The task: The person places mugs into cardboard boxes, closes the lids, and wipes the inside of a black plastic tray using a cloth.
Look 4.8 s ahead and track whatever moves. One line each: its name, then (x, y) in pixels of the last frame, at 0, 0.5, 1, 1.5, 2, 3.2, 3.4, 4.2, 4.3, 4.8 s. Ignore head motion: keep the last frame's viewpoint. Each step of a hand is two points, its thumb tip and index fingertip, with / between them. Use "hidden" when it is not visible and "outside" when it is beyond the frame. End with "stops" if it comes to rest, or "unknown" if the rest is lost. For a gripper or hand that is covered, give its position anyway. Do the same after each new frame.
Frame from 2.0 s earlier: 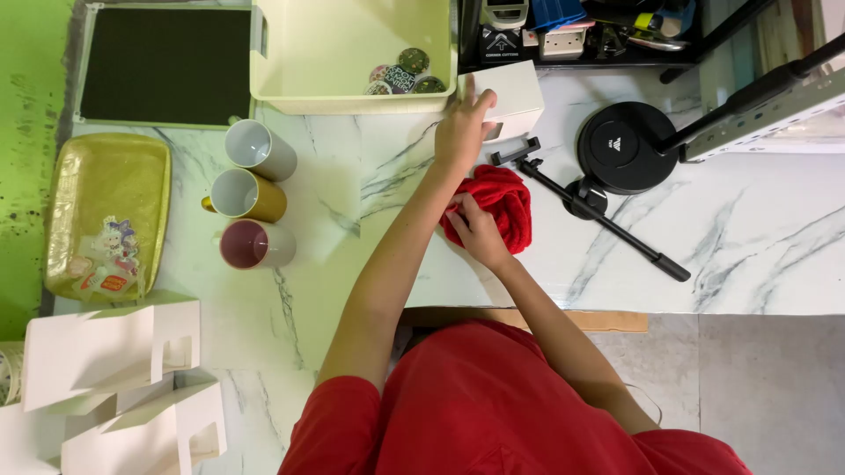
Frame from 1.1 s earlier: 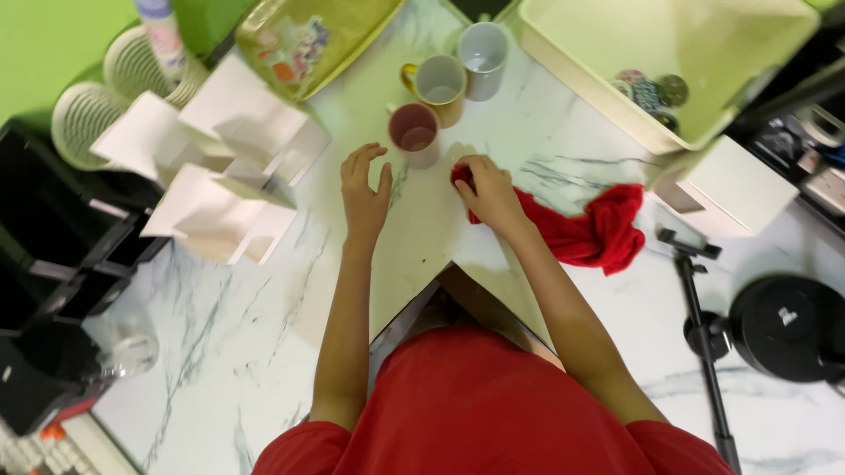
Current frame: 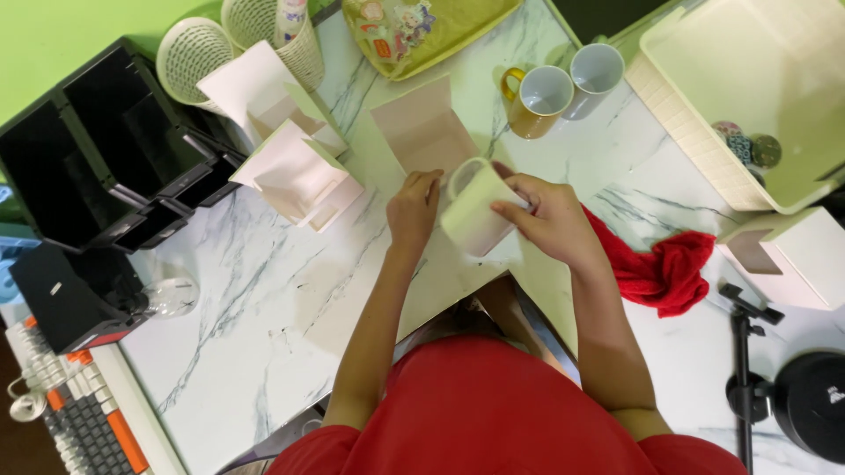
white mug with pink interior: (479, 208) (495, 147) (487, 162) (482, 178) (481, 179) (477, 178) (473, 175) (478, 172) (477, 174) (486, 184)
white cardboard mug box: (429, 139) (459, 154) (455, 149) (464, 164) (462, 162) (476, 162) (471, 157) (481, 159) stops
left hand: (435, 185)/(439, 175) (457, 212)/(465, 195) (458, 203)/(420, 176) (462, 198)/(414, 159) (462, 202)/(420, 159) (480, 222)/(441, 154) (470, 222)/(441, 147) (473, 223)/(446, 152) (477, 226)/(450, 156) (468, 202)/(466, 175)
right hand: (495, 205)/(498, 196) (489, 143)/(511, 141) (451, 177)/(469, 178) (447, 194)/(461, 194) (448, 198)/(463, 199) (482, 207)/(469, 196) (483, 208)/(476, 206) (471, 207)/(470, 203) (487, 190)/(476, 180) (517, 170)/(517, 163)

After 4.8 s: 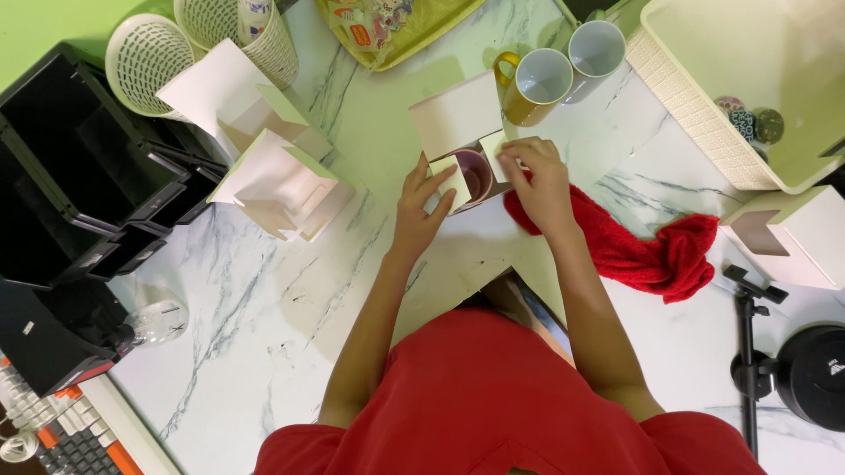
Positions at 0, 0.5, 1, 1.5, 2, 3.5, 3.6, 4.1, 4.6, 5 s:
white cardboard mug box: (466, 156) (474, 167) (474, 162) (475, 164) (473, 164) (480, 159) (482, 158) (659, 172) (758, 196) (783, 205)
left hand: (455, 196)/(451, 167) (444, 183)/(428, 150) (458, 204)/(452, 168) (460, 206)/(464, 185) (463, 210)/(469, 188) (478, 193)/(467, 180) (480, 194)/(469, 180) (631, 204)/(630, 185) (718, 214)/(723, 197) (738, 218)/(741, 201)
right hand: (504, 160)/(503, 152) (488, 166)/(523, 105) (493, 185)/(489, 157) (497, 190)/(483, 166) (505, 189)/(483, 165) (491, 189)/(513, 172) (494, 188)/(514, 172) (651, 208)/(686, 208) (735, 231)/(774, 243) (663, 282)/(687, 263)

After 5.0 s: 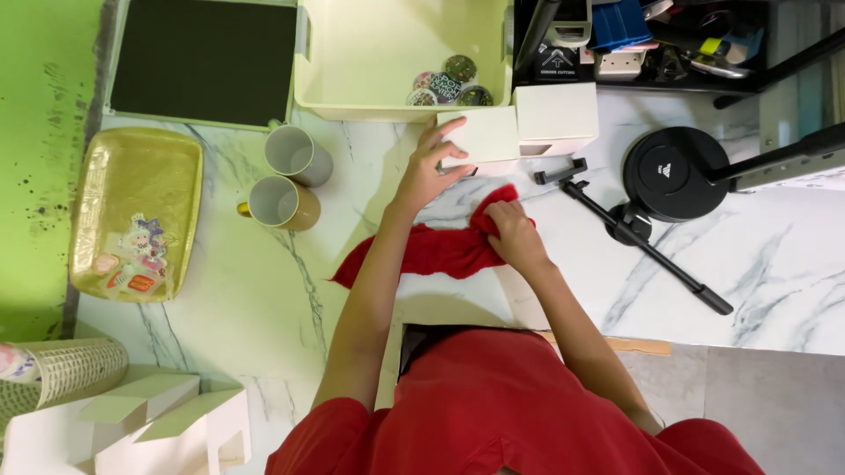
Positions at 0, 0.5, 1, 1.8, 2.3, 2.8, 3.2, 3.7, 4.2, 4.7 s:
white cardboard mug box: (556, 117) (556, 117) (552, 112) (596, 119) (597, 123) (574, 124) (572, 123) (580, 126) stops
white cardboard mug box: (478, 140) (479, 137) (479, 134) (527, 130) (522, 130) (508, 140) (506, 140) (508, 133) (519, 142) (519, 142)
black phone stand: (631, 234) (631, 234) (631, 234) (631, 234) (631, 234) (631, 234) (631, 234) (620, 238) (649, 246) (627, 237)
left hand: (470, 168)/(458, 159) (466, 172)/(459, 146) (480, 171)/(464, 111) (525, 162)/(513, 100) (534, 162)/(490, 109) (538, 174)/(487, 107) (540, 165)/(485, 97) (549, 150)/(519, 98) (592, 230)/(592, 207) (545, 197)/(557, 176)
right hand: (493, 237)/(488, 214) (484, 210)/(481, 198) (529, 144)/(517, 89) (582, 147)/(575, 92) (568, 140)/(594, 77) (565, 146)/(601, 85) (557, 139)/(613, 88) (546, 206)/(543, 190) (594, 245)/(582, 229) (610, 212)/(599, 195)

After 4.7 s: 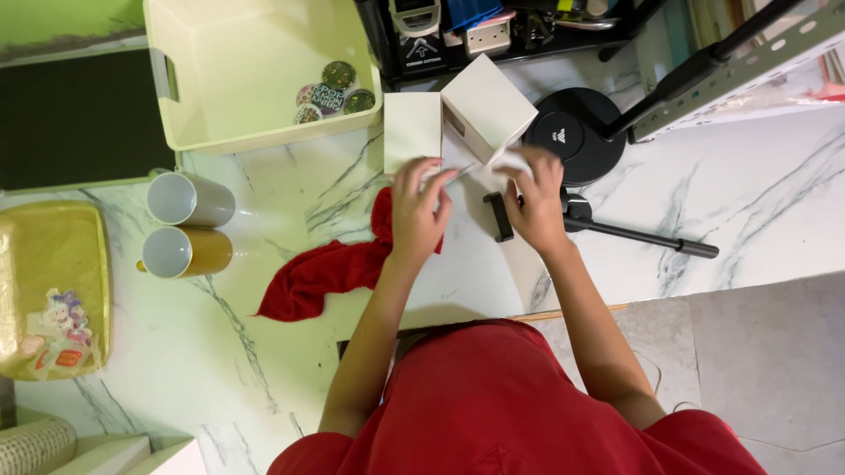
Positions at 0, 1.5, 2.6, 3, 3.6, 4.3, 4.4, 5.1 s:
red cloth: (354, 265) (347, 255) (145, 459) (184, 408) (196, 459) outside stops
gold mug: (185, 252) (185, 252) (185, 252) (185, 252) (185, 252) (202, 260) (222, 264) (201, 362)
white cardboard mug box: (169, 460) (169, 460) (169, 460) outside outside (155, 370) (140, 380) (149, 361)
left hand: (446, 191)/(450, 169) (355, 230)/(347, 202) outside outside outside (229, 345)/(223, 344) (226, 346)/(215, 346) (213, 377)/(157, 373)
right hand: (512, 193)/(496, 179) (379, 274)/(352, 221) (172, 391)/(152, 392) (246, 372)/(195, 389) (209, 403)/(199, 397) (217, 282)/(200, 286) (230, 290)/(217, 289) (186, 370)/(177, 354)

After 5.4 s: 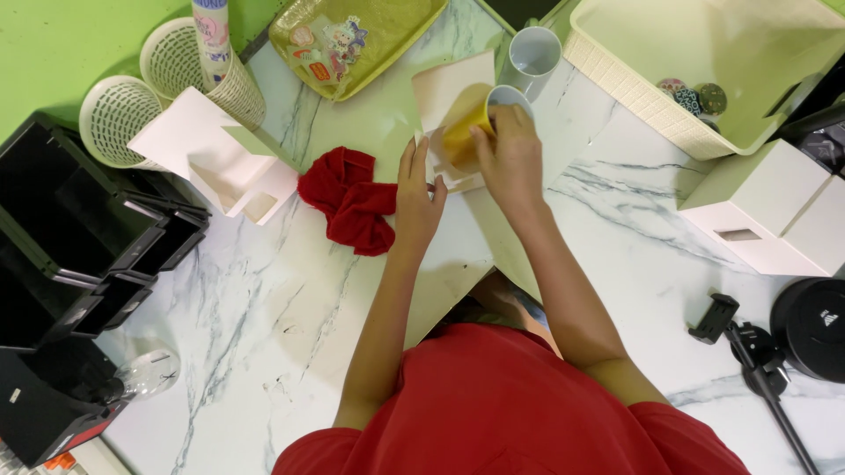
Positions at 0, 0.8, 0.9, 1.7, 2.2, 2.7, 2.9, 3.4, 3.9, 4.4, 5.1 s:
gold mug: (483, 127) (470, 139) (472, 139) (492, 136) (491, 139) (482, 142) (482, 147) (482, 147) hidden hidden hidden
white cardboard mug box: (457, 132) (470, 129) (469, 126) (482, 130) (483, 130) (486, 131) (480, 135) (482, 135) (484, 145) stops
left hand: (437, 177)/(423, 135) (448, 190)/(427, 142) (449, 189)/(427, 142) (461, 185)/(444, 143) (463, 181)/(443, 139) (470, 180)/(446, 135) (472, 181)/(462, 147) (469, 164)/(456, 132) (459, 173)/(445, 139) (468, 176)/(468, 154) (465, 175)/(471, 159)
right hand: (474, 129)/(486, 117) (447, 167)/(448, 158) (451, 167)/(453, 159) (461, 154)/(472, 147) (460, 155)/(474, 147) (472, 175)/(476, 175) (494, 143)/(489, 137) (510, 148)/(512, 137) (508, 167)/(518, 122) (503, 169)/(499, 134) (510, 163)/(496, 138)

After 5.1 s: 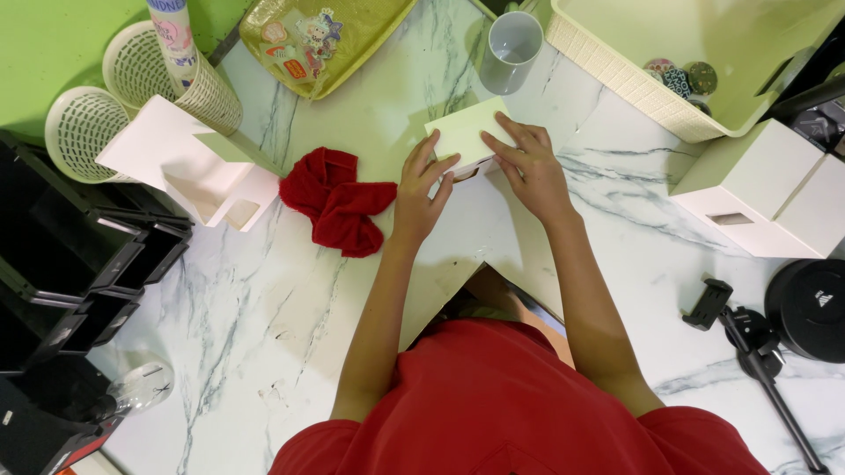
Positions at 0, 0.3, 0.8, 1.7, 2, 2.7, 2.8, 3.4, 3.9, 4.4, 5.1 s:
white cardboard mug box: (471, 137) (470, 138) (471, 138) (639, 206) (718, 254) (766, 226) (804, 204) outside outside outside outside
left hand: (451, 176)/(456, 158) (451, 174)/(456, 159) (461, 177)/(461, 165) (615, 229)/(617, 222) (683, 270)/(688, 252) (739, 252)/(745, 218) (772, 228)/(782, 192) (821, 204)/outside (801, 192)/(831, 152) (794, 188)/(828, 140) (644, 184)/(662, 170)
right hand: (496, 160)/(480, 136) (498, 165)/(480, 139) (491, 167)/(485, 142) (624, 236)/(650, 222) (699, 285)/(745, 276) (749, 269)/(821, 251) (783, 249)/outside outside (802, 212)/outside (814, 207)/outside (643, 201)/(662, 184)

